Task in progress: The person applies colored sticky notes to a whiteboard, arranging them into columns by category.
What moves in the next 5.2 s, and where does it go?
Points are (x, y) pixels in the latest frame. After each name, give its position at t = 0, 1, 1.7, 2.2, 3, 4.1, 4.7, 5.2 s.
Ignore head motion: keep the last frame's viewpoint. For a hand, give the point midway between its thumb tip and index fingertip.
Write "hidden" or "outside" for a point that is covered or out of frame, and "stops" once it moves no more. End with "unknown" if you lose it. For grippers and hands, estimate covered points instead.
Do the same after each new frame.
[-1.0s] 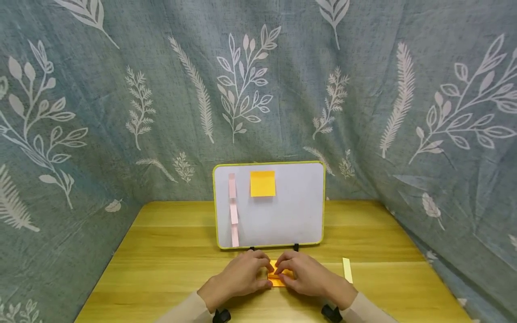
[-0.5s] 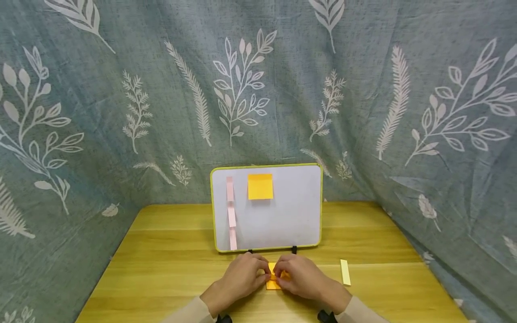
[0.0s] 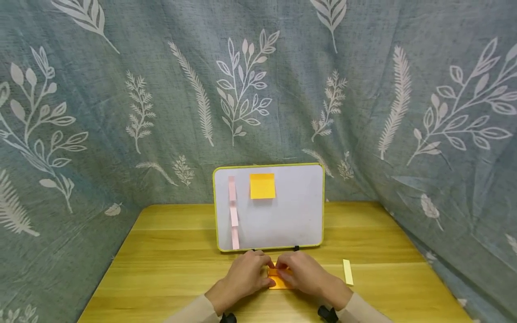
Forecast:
orange square sticky note: (275, 269) (279, 261) (281, 257) (287, 247) (291, 227) (274, 211) (268, 210) (264, 209)
left hand: (279, 273) (279, 268) (280, 263) (280, 266) (280, 273) (278, 261) (266, 232) (257, 219)
right hand: (283, 269) (286, 253) (288, 245) (294, 235) (298, 223) (283, 217) (275, 216) (270, 216)

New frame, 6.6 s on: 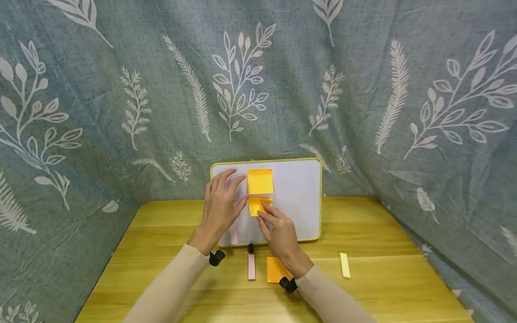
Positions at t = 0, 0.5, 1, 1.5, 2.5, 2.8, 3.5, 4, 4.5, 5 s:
left hand: (253, 186) (257, 181) (256, 180) (256, 180) (256, 182) (256, 182) (256, 183) (258, 192) (264, 213) (273, 241)
right hand: (264, 212) (264, 214) (262, 215) (260, 216) (260, 216) (268, 213) (282, 212) (284, 218) (283, 232) (282, 243)

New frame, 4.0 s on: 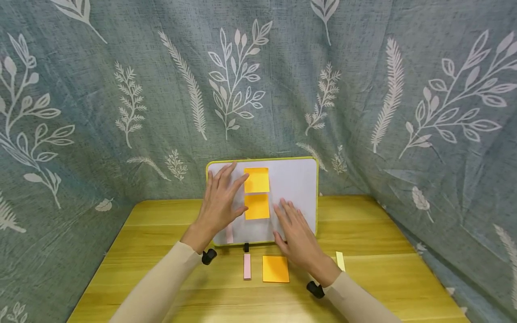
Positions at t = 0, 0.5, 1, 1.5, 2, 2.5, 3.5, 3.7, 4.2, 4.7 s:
orange square sticky note: (275, 269) (275, 269) (275, 269) (275, 269) (275, 269) (275, 269) (271, 266) (269, 265) (270, 263) (275, 254)
left hand: (254, 191) (261, 212) (269, 240) (269, 263) (269, 270) (270, 269) (270, 268) (271, 268) (273, 265) (273, 264)
right hand: (280, 217) (279, 231) (279, 242) (277, 257) (276, 267) (277, 268) (278, 267) (278, 265) (278, 258) (282, 245)

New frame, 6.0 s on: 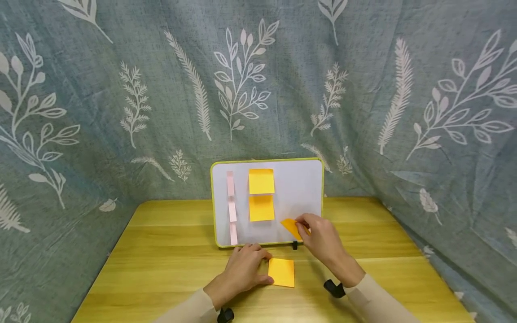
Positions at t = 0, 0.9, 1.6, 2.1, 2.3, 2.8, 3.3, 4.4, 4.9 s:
orange square sticky note: (292, 228) (281, 224) (268, 232) (262, 230) (261, 231) (261, 230) (261, 230) (259, 235) (259, 236)
left hand: (279, 266) (276, 256) (259, 228) (255, 220) stops
right hand: (301, 222) (291, 229) (275, 238) (268, 236) (267, 236) (267, 236) (267, 237) (262, 243) (267, 244)

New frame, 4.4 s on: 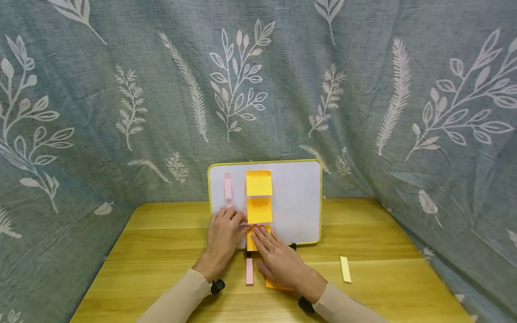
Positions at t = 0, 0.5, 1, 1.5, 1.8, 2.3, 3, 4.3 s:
narrow pale yellow sticky note pad: (346, 269) (346, 269) (346, 269) (346, 269) (346, 269) (346, 269) (346, 270) (308, 274)
left hand: (255, 222) (255, 223) (254, 223) (254, 227) (258, 233) (270, 246) (293, 261) (311, 274)
right hand: (260, 245) (265, 247) (276, 245) (288, 242) (299, 242) (320, 246) (346, 264) (310, 275)

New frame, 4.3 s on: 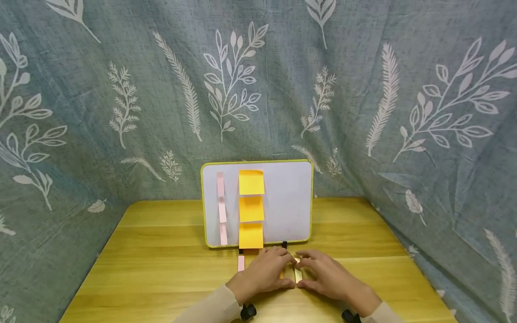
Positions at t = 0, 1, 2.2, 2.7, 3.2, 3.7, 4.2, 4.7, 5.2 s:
pale yellow sticky strip: hidden hidden (300, 266) (299, 259) (299, 258) (300, 255) (301, 251) (305, 231) (301, 207)
left hand: (301, 271) (303, 273) (302, 266) (301, 267) (301, 267) (302, 265) (302, 264) (303, 264) (301, 260)
right hand: (301, 271) (302, 272) (302, 259) (303, 254) (303, 252) (306, 247) (308, 242) (313, 229) (310, 213)

